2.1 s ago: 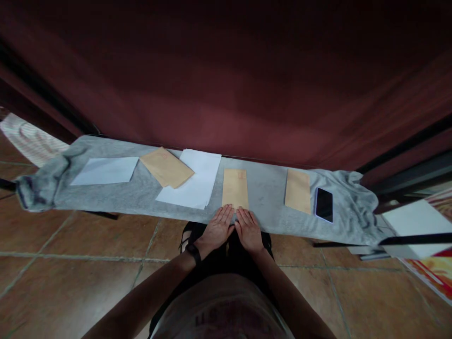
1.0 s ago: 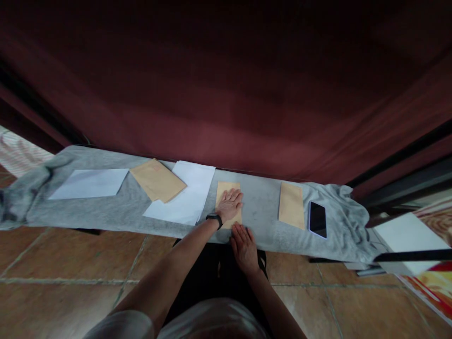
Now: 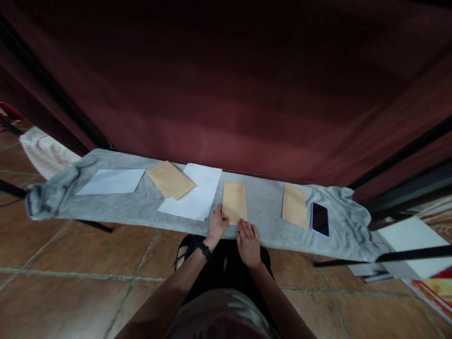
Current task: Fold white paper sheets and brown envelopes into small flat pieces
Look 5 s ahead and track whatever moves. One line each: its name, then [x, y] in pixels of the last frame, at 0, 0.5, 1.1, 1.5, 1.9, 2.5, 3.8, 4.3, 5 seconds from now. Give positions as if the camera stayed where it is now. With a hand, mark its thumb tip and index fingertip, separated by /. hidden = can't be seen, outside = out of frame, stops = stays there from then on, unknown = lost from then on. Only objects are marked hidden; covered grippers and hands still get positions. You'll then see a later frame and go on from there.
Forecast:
brown envelope: [234, 203] [245, 195] [238, 202] stops
left hand: [226, 219]/[222, 205] [235, 210]/[232, 204] [228, 217]/[230, 207] [236, 206]/[235, 196] [245, 194]/[246, 186] [245, 210]/[248, 201] [233, 241]/[238, 227] [234, 244]/[239, 225] [235, 245]/[239, 225]
right hand: [240, 234]/[238, 222] [249, 216]/[244, 218] [244, 224]/[240, 224] [240, 231]/[240, 218] [239, 230]/[240, 217] [241, 230]/[241, 218] [239, 225]/[235, 217] [234, 211]/[230, 203] [233, 192]/[234, 185]

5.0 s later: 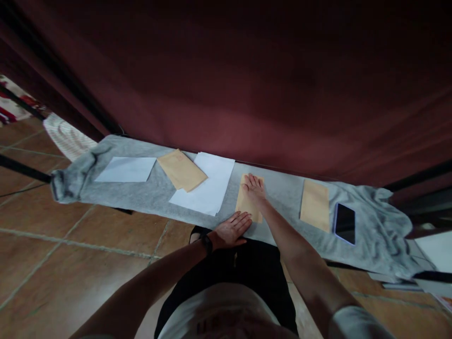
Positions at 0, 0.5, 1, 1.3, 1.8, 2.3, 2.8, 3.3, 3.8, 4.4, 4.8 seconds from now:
left hand: [246, 243]/[252, 222] [247, 242]/[252, 222] [247, 239]/[251, 223] [245, 232]/[250, 222] [255, 207]/[256, 195] [261, 191]/[262, 181] [260, 201]/[263, 191] [259, 211]/[264, 202] [256, 228]/[263, 216] [253, 239]/[259, 222] [244, 238]/[250, 222]
right hand: [246, 186]/[247, 178] [243, 194]/[239, 187] [245, 214]/[240, 206] [249, 226]/[246, 214] [251, 230]/[248, 218] [250, 229]/[247, 217] [255, 228]/[249, 220] [259, 225]/[253, 221] [260, 225]/[255, 222] [258, 232]/[256, 219] [260, 234]/[258, 221]

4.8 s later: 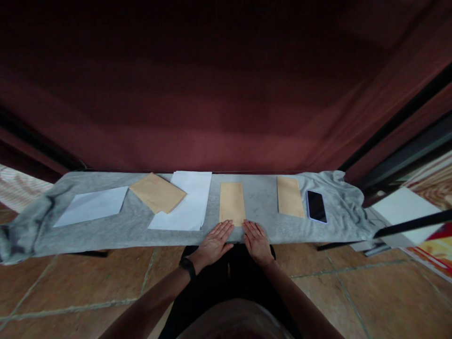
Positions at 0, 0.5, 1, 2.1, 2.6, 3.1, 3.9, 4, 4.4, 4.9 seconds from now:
left hand: [232, 245]/[235, 228] [235, 242]/[235, 229] [236, 241]/[237, 226] [244, 220]/[241, 206] [243, 211]/[239, 199] [238, 243]/[239, 225] [227, 236]/[229, 226] [223, 233]/[230, 225] [225, 228]/[232, 224] [233, 228]/[236, 221]
right hand: [246, 237]/[242, 225] [236, 229]/[233, 218] [236, 202]/[237, 192] [242, 237]/[237, 228] [243, 237]/[236, 227] [243, 236]/[237, 225] [247, 236]/[243, 226] [248, 234]/[243, 225] [248, 231]/[243, 223] [241, 222]/[242, 226]

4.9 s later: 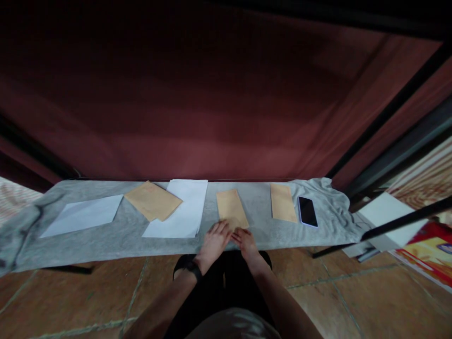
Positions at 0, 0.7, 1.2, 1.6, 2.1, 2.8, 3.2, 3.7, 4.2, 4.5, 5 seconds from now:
brown envelope: [232, 209] [231, 210] [243, 208] [279, 198] [284, 201] stops
white paper sheet: [184, 207] [184, 207] [184, 207] [184, 207] [184, 207] [184, 207] [184, 207] [184, 205] [183, 206] [184, 204] [223, 219]
left hand: [228, 234]/[231, 227] [233, 231]/[232, 228] [228, 228]/[227, 226] [221, 232]/[221, 230] [221, 234]/[221, 232] [219, 236]/[222, 235] [199, 231]/[191, 222] [191, 230]/[193, 231] [188, 227]/[180, 232] [194, 220]/[190, 224] [248, 238]/[251, 234]
right hand: [236, 227]/[237, 231] [248, 230]/[250, 233] [250, 229]/[254, 235] [283, 216]/[288, 221] [288, 215]/[295, 220] [287, 216]/[291, 220] [284, 223]/[284, 225] [271, 232]/[269, 228] [271, 232]/[269, 228] [271, 231]/[268, 228] [246, 225]/[243, 225]

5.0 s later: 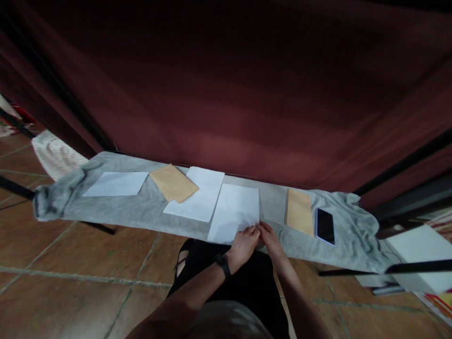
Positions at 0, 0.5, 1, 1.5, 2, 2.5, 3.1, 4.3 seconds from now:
white paper sheet: [236, 214] [245, 209] [246, 207] [245, 205] [245, 204] [244, 206] [245, 205] [249, 206]
left hand: [257, 238]/[261, 234] [240, 238]/[239, 223] [237, 229]/[238, 218] [244, 219]/[245, 208] [236, 214]/[233, 203] [243, 193]/[243, 185] [238, 206]/[238, 196] [235, 229]/[236, 217]
right hand: [257, 225]/[254, 224] [263, 224]/[260, 223] [263, 224]/[264, 217] [250, 215]/[248, 208] [257, 217]/[262, 208] [247, 193]/[248, 187] [247, 206]/[248, 197] [251, 236]/[250, 222]

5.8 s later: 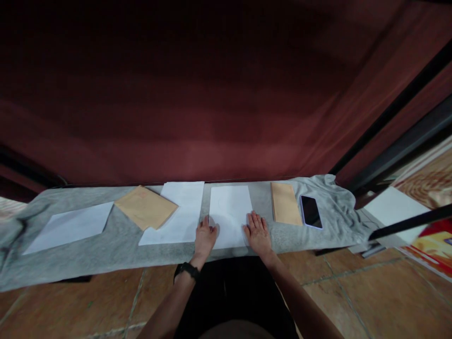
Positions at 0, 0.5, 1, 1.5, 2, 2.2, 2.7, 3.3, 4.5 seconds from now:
white paper sheet: [232, 216] [231, 216] [230, 216] [228, 216] [228, 221] [227, 221] [225, 221] [224, 217] [228, 227]
left hand: [213, 226]/[208, 218] [209, 231]/[209, 221] [211, 231]/[206, 220] [210, 230]/[205, 223] [211, 241]/[204, 227] [210, 239]/[204, 226] [233, 243]/[236, 227] [209, 228]/[209, 225] [228, 253]/[230, 254]
right hand: [246, 228]/[249, 216] [232, 243]/[233, 227] [242, 251]/[239, 232] [256, 243]/[244, 229] [259, 244]/[245, 230] [256, 241]/[244, 229] [251, 229]/[242, 222] [247, 220]/[242, 217] [258, 237]/[246, 227]

